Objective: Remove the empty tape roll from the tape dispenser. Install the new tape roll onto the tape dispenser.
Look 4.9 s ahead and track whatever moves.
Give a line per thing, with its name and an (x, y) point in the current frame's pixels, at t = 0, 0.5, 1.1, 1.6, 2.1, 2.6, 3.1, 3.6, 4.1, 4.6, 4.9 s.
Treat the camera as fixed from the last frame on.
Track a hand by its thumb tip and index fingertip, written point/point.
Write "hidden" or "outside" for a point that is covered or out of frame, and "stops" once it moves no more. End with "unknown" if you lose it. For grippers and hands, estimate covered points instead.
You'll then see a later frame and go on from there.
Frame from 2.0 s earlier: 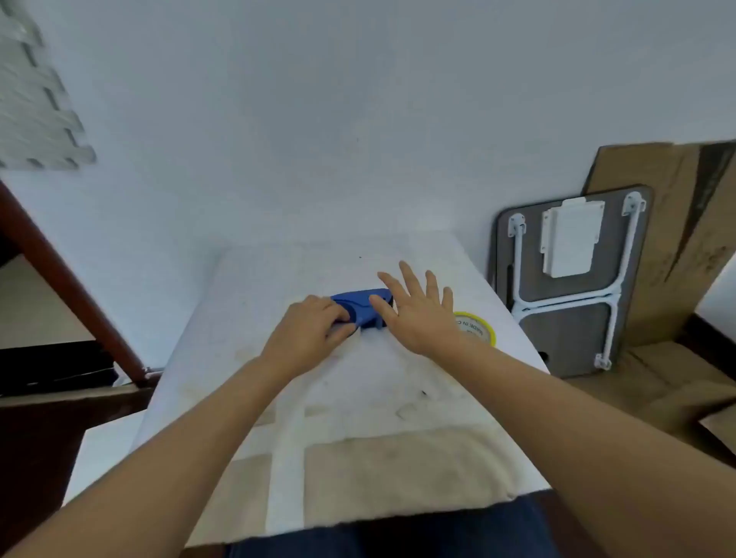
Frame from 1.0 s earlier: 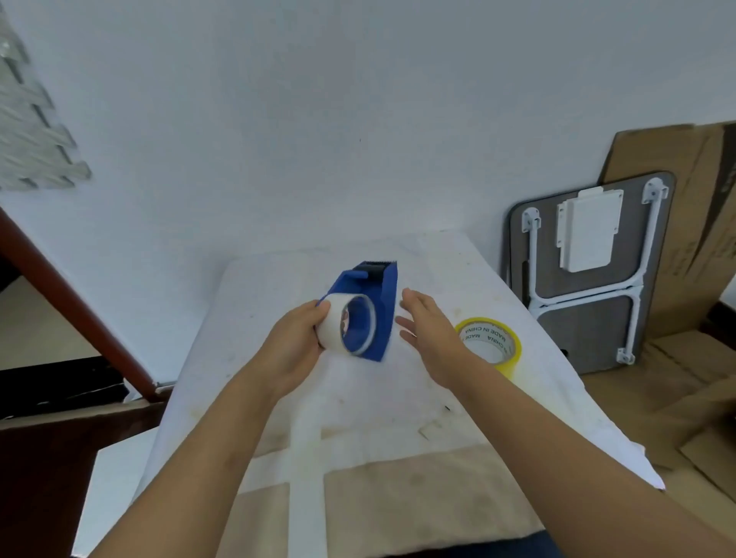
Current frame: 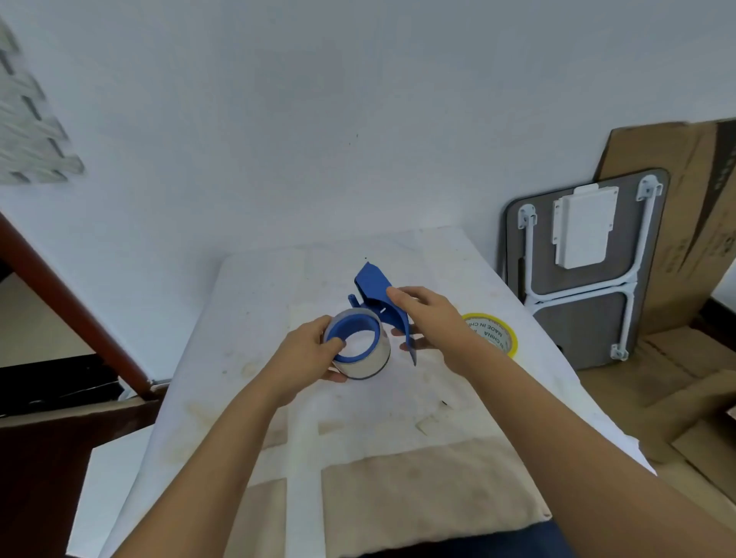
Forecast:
blue tape dispenser: (376, 313) (385, 334) (387, 340) (379, 341) (391, 355) (391, 355) (391, 355) (391, 355) (389, 345) (395, 337) (393, 335)
empty cardboard tape roll: (358, 344) (368, 355) (300, 316) (297, 336) stops
yellow tape roll: (488, 338) (488, 338) (488, 338) (488, 338) (488, 338) (479, 300) (427, 302) (372, 299) (343, 342) (376, 358) (374, 363)
left hand: (339, 339)/(353, 329) (352, 321)/(355, 338) (283, 329)/(290, 322) (281, 327)/(271, 322) (319, 310)/(325, 287) (386, 290)/(395, 262) (405, 281)/(404, 260) (347, 270)/(355, 270) (372, 355)/(337, 288) (405, 371)/(373, 309) (403, 373)/(370, 318)
right hand: (389, 290)/(392, 293) (389, 307)/(403, 305) (403, 314)/(404, 321) (396, 314)/(399, 319) (439, 306)/(440, 298) (480, 300)/(476, 305) (456, 270)/(440, 281) (383, 280)/(366, 285) (405, 326)/(415, 322) (406, 331)/(406, 336) (406, 333)/(407, 335)

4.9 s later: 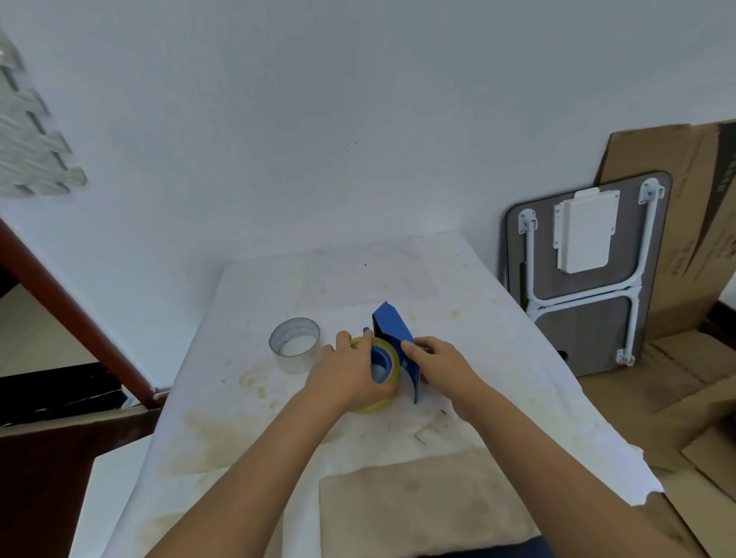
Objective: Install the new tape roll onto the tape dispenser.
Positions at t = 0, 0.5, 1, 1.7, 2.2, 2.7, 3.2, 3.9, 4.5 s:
blue tape dispenser: (392, 343) (387, 347) (395, 336) (397, 322) (404, 324) (423, 330) (424, 323) (429, 326) (422, 327)
yellow tape roll: (373, 372) (369, 370) (383, 371) (396, 367) (402, 370) (398, 358) (414, 362) (418, 371) (415, 379)
left hand: (402, 381)/(368, 326) (394, 402)/(369, 327) (378, 353)/(349, 327) (380, 329)/(392, 335) (394, 356)/(375, 355) (376, 340)/(370, 353) (393, 341)/(382, 345) (401, 348)/(412, 322) (404, 340)/(409, 341)
right hand: (405, 341)/(406, 343) (383, 317)/(394, 334) (401, 336)/(408, 323) (410, 303)/(388, 317) (411, 308)/(402, 315) (432, 303)/(421, 331) (437, 305)/(428, 317) (448, 310)/(418, 312) (440, 314)/(403, 324)

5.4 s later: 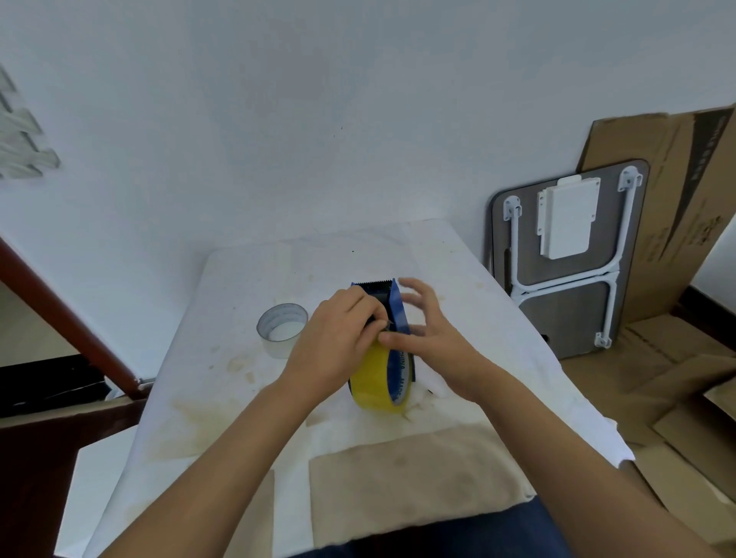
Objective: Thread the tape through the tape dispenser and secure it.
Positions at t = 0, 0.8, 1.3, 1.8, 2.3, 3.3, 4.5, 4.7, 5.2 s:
blue tape dispenser: (391, 324) (382, 324) (396, 324) (400, 330) (396, 341) (379, 342) (408, 310) (410, 314) (411, 331)
yellow tape roll: (381, 374) (408, 362) (409, 365) (409, 375) (401, 384) (411, 372) (414, 353) (417, 359) (415, 376)
left hand: (380, 318)/(380, 324) (375, 327)/(360, 317) (415, 354)/(385, 295) (415, 356)/(392, 305) (406, 359)/(393, 315) (388, 318)/(375, 318) (429, 332)/(436, 336) (426, 338)/(435, 343) (427, 374)/(434, 372)
right hand: (379, 336)/(393, 283) (407, 318)/(404, 320) (416, 317)/(415, 322) (419, 316)/(420, 322) (411, 318)/(412, 322) (395, 304)/(394, 309) (418, 261)/(417, 266) (421, 259)/(419, 265) (435, 264)/(432, 271)

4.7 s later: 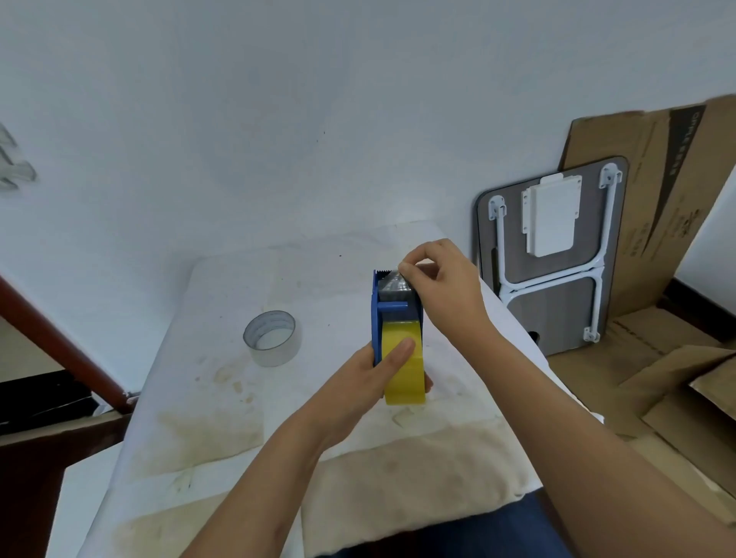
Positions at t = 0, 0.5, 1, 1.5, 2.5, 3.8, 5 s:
blue tape dispenser: (394, 318) (396, 335) (392, 336) (394, 335) (389, 331) (381, 334) (387, 349)
yellow tape roll: (404, 362) (402, 380) (389, 382) (384, 380) (374, 377) (364, 382) (385, 397)
left hand: (411, 341)/(421, 346) (413, 378)/(421, 375) (397, 396)/(409, 376) (394, 360)/(406, 360) (385, 360)/(396, 358) (363, 352)/(382, 363) (400, 341)/(377, 309)
right hand: (404, 262)/(403, 268) (419, 267)/(417, 273) (424, 278)/(411, 267) (418, 275)/(412, 270) (394, 295)/(393, 279) (398, 276)/(400, 286) (390, 281)/(394, 295)

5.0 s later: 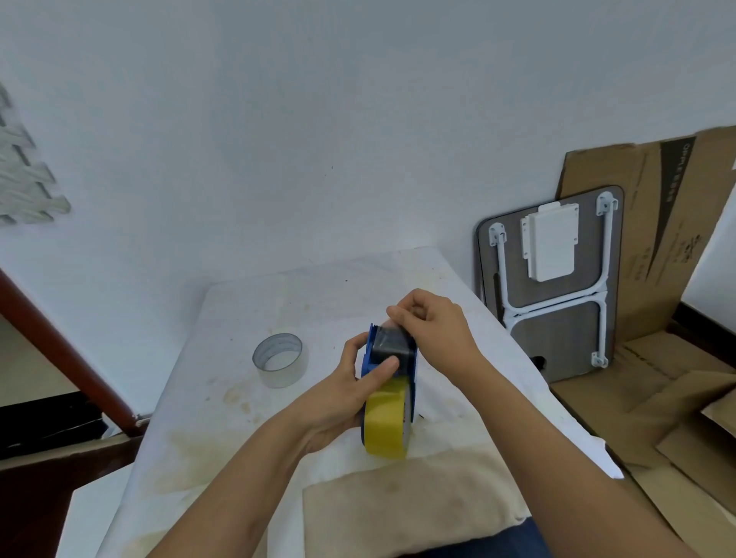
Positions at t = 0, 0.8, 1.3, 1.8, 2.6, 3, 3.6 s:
blue tape dispenser: (389, 370) (378, 371) (375, 367) (363, 364) (383, 347) (381, 337) (380, 316)
yellow tape roll: (386, 416) (375, 408) (370, 407) (363, 405) (377, 392) (369, 378) (374, 342)
left hand: (401, 362)/(379, 331) (385, 372)/(373, 330) (382, 371)/(372, 328) (363, 370)/(357, 324) (367, 331)/(383, 306) (355, 304)/(385, 318) (333, 283)/(348, 284)
right hand: (391, 305)/(395, 318) (377, 331)/(376, 326) (379, 334)/(374, 329) (361, 311)/(347, 320) (382, 295)/(355, 317) (387, 293)/(363, 313) (372, 294)/(373, 295)

